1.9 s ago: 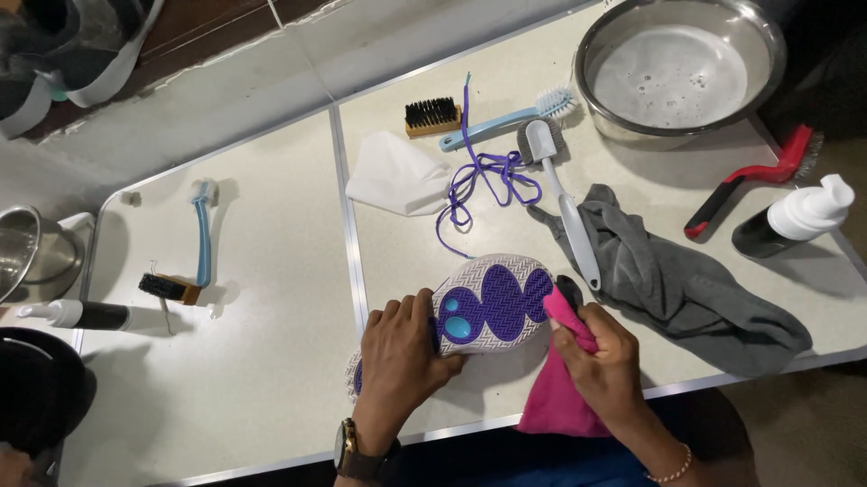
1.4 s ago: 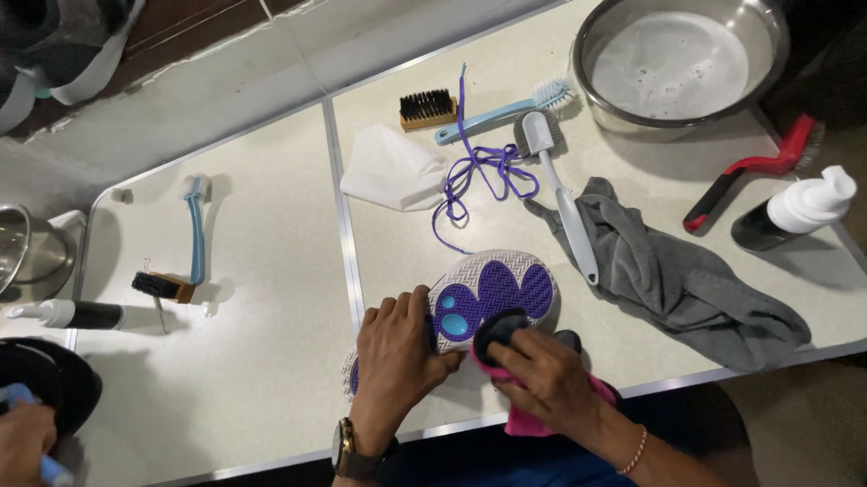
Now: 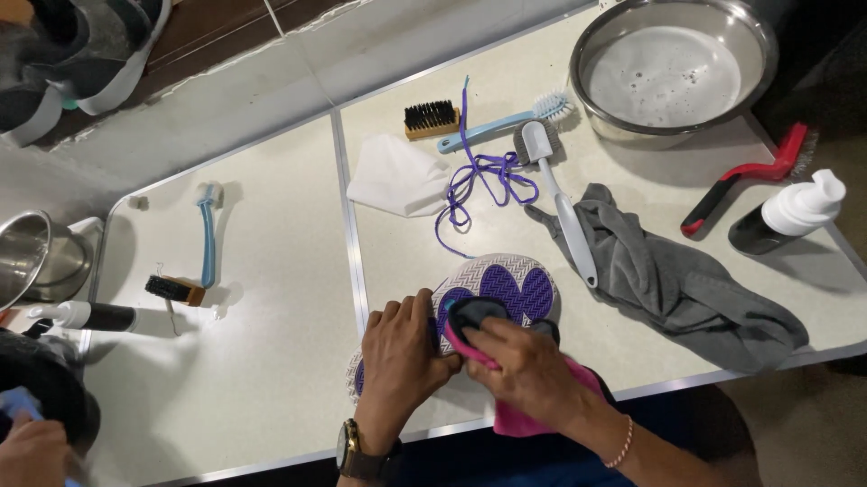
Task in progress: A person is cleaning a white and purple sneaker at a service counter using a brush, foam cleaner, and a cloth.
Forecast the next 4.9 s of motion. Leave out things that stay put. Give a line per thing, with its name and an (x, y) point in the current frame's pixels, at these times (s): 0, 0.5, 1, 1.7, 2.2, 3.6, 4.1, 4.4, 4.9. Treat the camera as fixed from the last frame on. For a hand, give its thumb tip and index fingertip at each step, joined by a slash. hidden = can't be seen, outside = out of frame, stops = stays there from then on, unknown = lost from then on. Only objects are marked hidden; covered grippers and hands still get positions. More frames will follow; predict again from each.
white and purple sneaker: (454, 308) (452, 317) (461, 312) (460, 316) (418, 254) (489, 364) (461, 343) stops
pink cloth: (518, 379) (525, 376) (550, 369) (539, 377) (543, 387) (543, 399) stops
left hand: (454, 358)/(429, 307) (458, 357)/(432, 301) (458, 359)/(430, 298) (457, 362)/(431, 304) (451, 298)/(370, 270) (477, 413)/(427, 315) (478, 420)/(419, 321) (474, 402)/(425, 325) (474, 402)/(427, 321)
right hand: (465, 360)/(463, 331) (455, 312)/(483, 322) (542, 288)/(557, 311) (534, 320)/(543, 326) (517, 353)/(523, 315) (524, 338)/(478, 315) (501, 292)/(490, 259) (646, 305)/(636, 291) (727, 220)/(792, 185)

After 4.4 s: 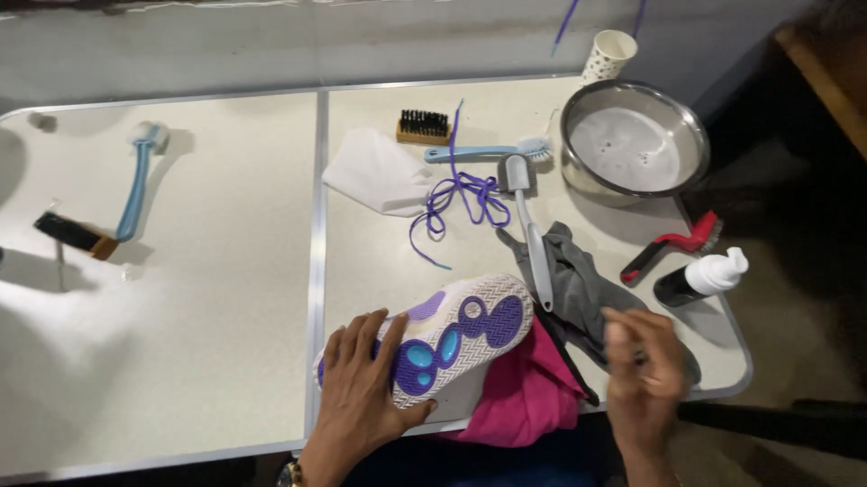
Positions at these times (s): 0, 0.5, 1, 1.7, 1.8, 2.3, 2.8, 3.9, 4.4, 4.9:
white and purple sneaker: (431, 341) (432, 337) (434, 345) (432, 345) (429, 342) (418, 326) (419, 323) (407, 329) stops
black foam cleaner bottle with white pump: (699, 279) (691, 274) (619, 307) (565, 338) (544, 345) (509, 343) (492, 338) (491, 319) (479, 324) (483, 335)
left hand: (436, 403)/(405, 318) (435, 403)/(406, 315) (403, 399)/(359, 313) (397, 388)/(359, 340) (395, 383)/(355, 338) (387, 381)/(350, 326) (394, 387)/(361, 321) (381, 383)/(353, 325) (377, 378)/(359, 329) (379, 381)/(352, 325)
right hand: (616, 327)/(606, 315) (662, 273)/(710, 256) (588, 308)/(635, 272) (539, 349)/(579, 302) (521, 360)/(550, 313) (485, 351)/(503, 318) (473, 349)/(480, 308) (472, 335)/(485, 286) (464, 341)/(469, 291) (467, 350)/(468, 305)

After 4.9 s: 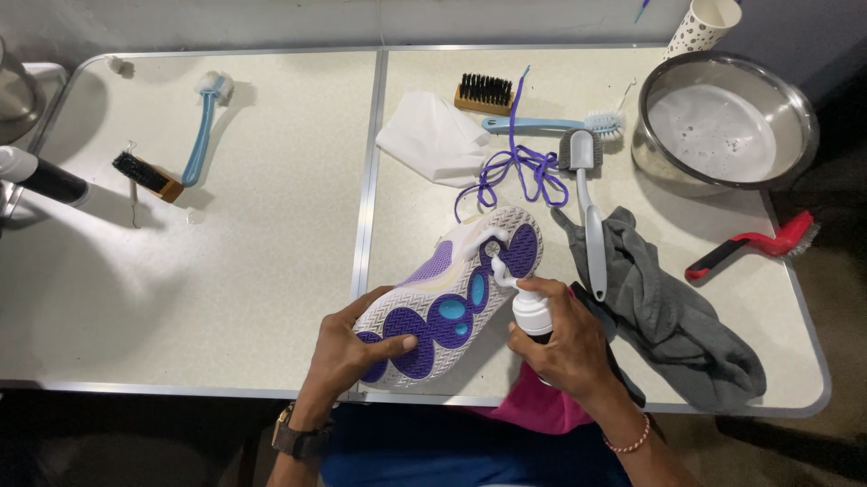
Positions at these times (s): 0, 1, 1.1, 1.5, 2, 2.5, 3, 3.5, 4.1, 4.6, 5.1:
white and purple sneaker: (450, 300) (448, 301) (449, 302) (452, 299) (456, 291) (453, 292) (450, 306) (459, 312) (465, 299) (453, 290) (476, 294)
black foam cleaner bottle with white pump: (532, 317) (709, 226) (699, 229) (696, 236) stops
red and black scrub brush: (753, 241) (753, 241) (753, 241) (753, 241) (777, 242) (776, 247) (817, 341) (542, 337) (551, 308) (562, 307) (575, 365)
left hand: (424, 348)/(401, 290) (411, 342)/(397, 294) (410, 341)/(398, 295) (410, 336)/(396, 291) (416, 340)/(437, 280) (477, 353)/(431, 272) (459, 330)/(439, 273) (463, 344)/(441, 270) (465, 329)/(453, 266) (450, 316)/(456, 274) (479, 337)/(458, 268)
right hand: (515, 329)/(521, 283) (677, 219)/(746, 198) (664, 227)/(727, 203) (758, 249)/(792, 252) (724, 253)/(726, 274) (748, 273)/(747, 281) (793, 387)/(789, 348) (549, 342)/(549, 323) (556, 317)/(557, 299) (560, 314)/(559, 295) (556, 334)/(553, 300)

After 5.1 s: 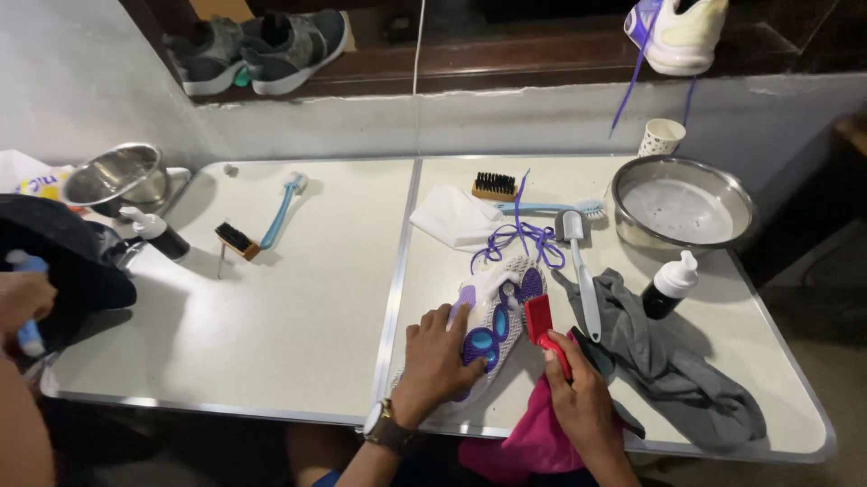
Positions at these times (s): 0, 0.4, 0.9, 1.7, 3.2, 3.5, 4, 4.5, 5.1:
white and purple sneaker: (482, 325) (479, 325) (467, 326) (467, 341) (461, 370) (459, 374) (460, 367) (456, 362) (450, 348)
red and black scrub brush: (547, 340) (548, 345) (541, 355) (539, 353) (574, 339) (560, 338) (549, 352) (593, 318) (580, 298)
left hand: (486, 362)/(466, 304) (505, 370)/(472, 315) (481, 361)/(465, 318) (489, 377)/(469, 321) (483, 403)/(475, 347) (480, 402)/(477, 349) (483, 400)/(480, 340) (475, 399)/(482, 334) (462, 371)/(475, 320)
right hand: (551, 358)/(548, 332) (544, 353)/(544, 337) (531, 363)/(535, 332) (530, 366)/(533, 335) (554, 316)/(574, 320) (549, 312)/(568, 320) (542, 320)/(553, 337) (586, 285)/(596, 297) (566, 271)/(575, 282)

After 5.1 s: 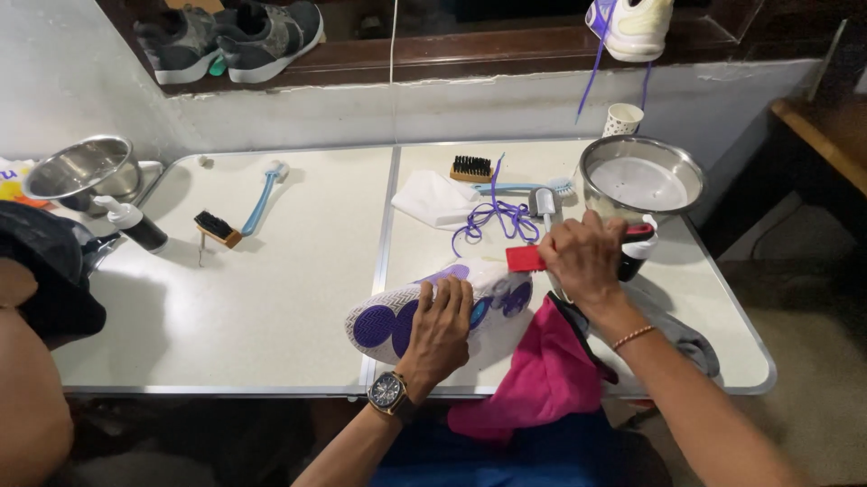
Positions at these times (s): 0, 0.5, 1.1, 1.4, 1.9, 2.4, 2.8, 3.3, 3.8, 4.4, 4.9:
white and purple sneaker: (442, 308) (441, 308) (445, 308) (444, 312) (442, 314) (440, 317) (448, 325) (455, 324) stops
red and black scrub brush: (562, 250) (526, 268) (529, 255) (527, 266) (538, 251) (520, 274) (529, 270) (547, 253) (545, 257) (536, 272) (561, 252)
left hand: (453, 331)/(465, 281) (459, 329)/(468, 275) (463, 320)/(473, 280) (464, 336)/(464, 280) (466, 342)/(454, 286) (458, 344)/(453, 288) (478, 351)/(462, 291) (489, 351)/(468, 289) stops
right hand: (549, 234)/(556, 245) (512, 254)/(518, 266) (513, 245)/(518, 249) (508, 255)/(518, 263) (515, 234)/(532, 248) (497, 261)/(511, 273) (508, 245)/(524, 274) (534, 231)/(540, 253) (531, 235)/(537, 260) (520, 251)/(527, 277) (545, 233)/(551, 249)

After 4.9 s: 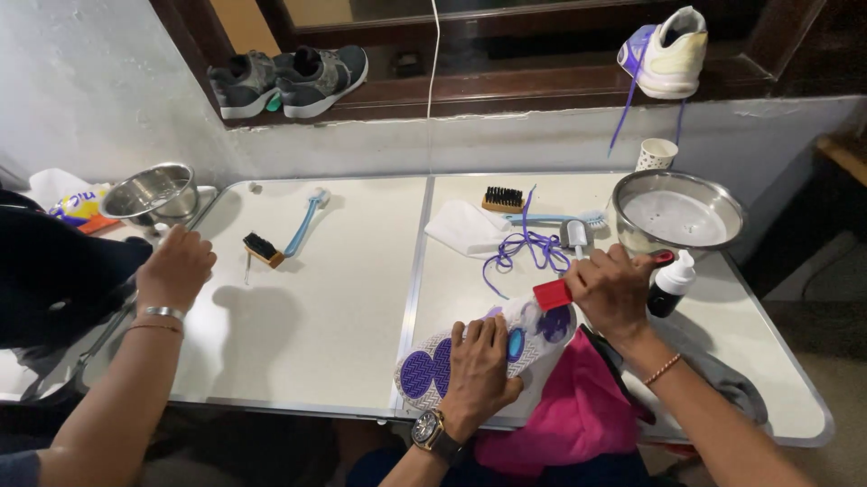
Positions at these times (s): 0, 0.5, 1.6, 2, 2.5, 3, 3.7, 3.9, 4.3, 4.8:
red and black scrub brush: (591, 281) (563, 304) (580, 275) (582, 273) (569, 296) (588, 282) (585, 289) (591, 277) (596, 282) (575, 318)
right hand: (575, 262)/(581, 278) (542, 281)/(554, 304) (562, 258)/(571, 277) (568, 254)/(574, 272) (553, 277)/(559, 291) (572, 262)/(580, 283) (565, 269)/(576, 289) (577, 256)/(583, 279) (584, 261)/(589, 283) (554, 302)/(568, 324)

